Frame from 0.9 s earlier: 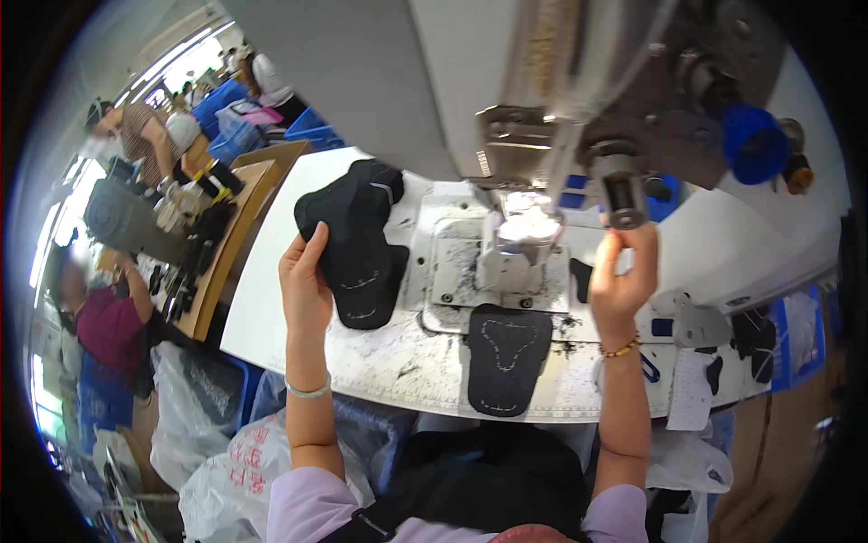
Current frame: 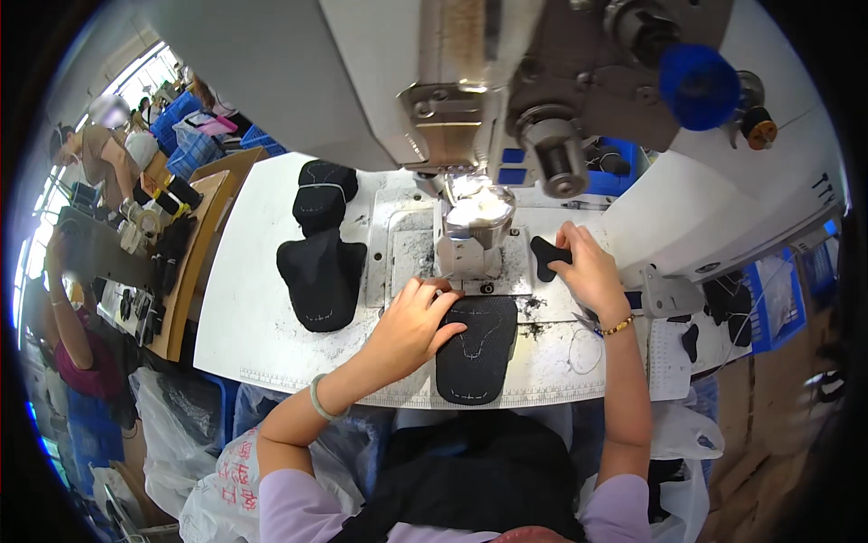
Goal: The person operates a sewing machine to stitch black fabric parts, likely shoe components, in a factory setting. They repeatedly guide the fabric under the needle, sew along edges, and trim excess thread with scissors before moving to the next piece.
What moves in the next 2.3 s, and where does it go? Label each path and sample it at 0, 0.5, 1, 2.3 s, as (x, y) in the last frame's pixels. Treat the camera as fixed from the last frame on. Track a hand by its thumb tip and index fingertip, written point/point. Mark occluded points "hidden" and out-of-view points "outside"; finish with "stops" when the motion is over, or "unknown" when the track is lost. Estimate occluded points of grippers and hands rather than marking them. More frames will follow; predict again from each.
black fabric shoe tongue with white markings: (476, 349) (477, 347) (451, 315) (457, 297)
small black three-lobed patch: (548, 257) (554, 255) (503, 338) (462, 275)
left hand: (460, 330)/(459, 295) (459, 329)/(463, 295) (437, 286)/(432, 279) (451, 268)/(460, 265)
right hand: (554, 266)/(565, 244) (571, 260)/(576, 247) (513, 344)/(515, 329) (511, 270)/(529, 268)

